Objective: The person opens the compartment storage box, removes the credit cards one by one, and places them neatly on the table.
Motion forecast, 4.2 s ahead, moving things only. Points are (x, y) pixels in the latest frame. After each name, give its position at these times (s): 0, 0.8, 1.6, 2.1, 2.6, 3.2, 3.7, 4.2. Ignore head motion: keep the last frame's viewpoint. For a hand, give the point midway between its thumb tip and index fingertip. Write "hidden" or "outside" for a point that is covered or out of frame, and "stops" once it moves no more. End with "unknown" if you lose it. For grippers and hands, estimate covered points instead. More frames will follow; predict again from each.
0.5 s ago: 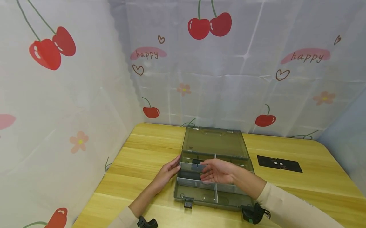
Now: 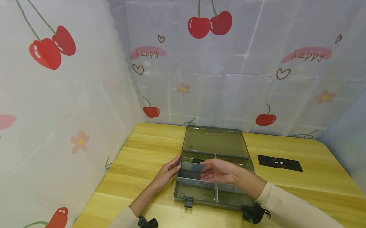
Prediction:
black credit card: (190, 176) (191, 176) (190, 175) (189, 174) (188, 173) (187, 172) (190, 170) (197, 168)
right hand: (203, 167) (202, 166) (202, 168) (200, 167) (197, 166) (194, 167) (199, 165) (207, 162)

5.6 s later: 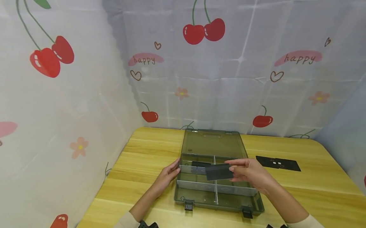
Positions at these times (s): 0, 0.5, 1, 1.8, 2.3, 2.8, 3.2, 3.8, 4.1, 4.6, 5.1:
black credit card: (219, 172) (232, 169) (243, 170) (261, 170) (270, 170) (275, 172) stops
right hand: (230, 165) (243, 164) (254, 164) (272, 167) (280, 167) (286, 170) stops

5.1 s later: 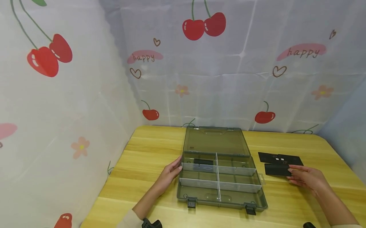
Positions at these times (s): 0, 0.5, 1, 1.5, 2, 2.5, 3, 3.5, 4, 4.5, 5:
right hand: (290, 168) (290, 168) (292, 168) (291, 169) (292, 167) (288, 166) (276, 163) (263, 161) (248, 157) (234, 155) (222, 152)

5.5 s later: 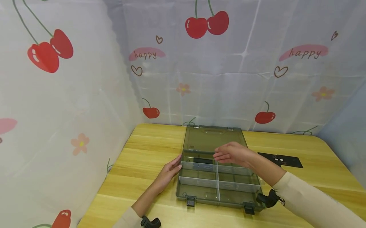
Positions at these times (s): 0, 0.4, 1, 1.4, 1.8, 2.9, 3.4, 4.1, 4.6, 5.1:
black credit card: (202, 163) (202, 163) (202, 163) (202, 163) (202, 163) (194, 162) stops
right hand: (217, 150) (212, 149) (210, 150) (210, 152) (211, 149) (206, 154) stops

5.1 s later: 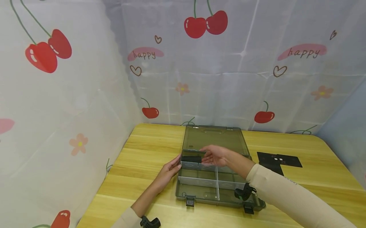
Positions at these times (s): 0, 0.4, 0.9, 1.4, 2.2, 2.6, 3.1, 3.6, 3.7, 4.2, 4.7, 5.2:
black credit card: (192, 160) (192, 159) (192, 159) (191, 158) (190, 157) (192, 156) (195, 155) (197, 153) (197, 154) (201, 154) (205, 155) (214, 157)
right hand: (204, 154) (203, 153) (202, 156) (200, 155) (198, 155) (201, 153) (204, 152) (207, 150) (208, 150) (212, 151) (218, 153) (226, 154)

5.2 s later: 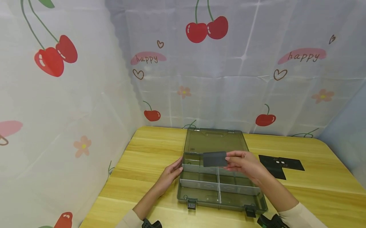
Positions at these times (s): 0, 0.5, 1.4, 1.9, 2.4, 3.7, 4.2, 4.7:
black credit card: (215, 159) (223, 161) (238, 164) (247, 164) (257, 163) (281, 165) (287, 166) (290, 167)
right hand: (227, 157) (236, 158) (250, 163) (259, 163) (270, 164) (296, 167) (302, 168) (306, 169)

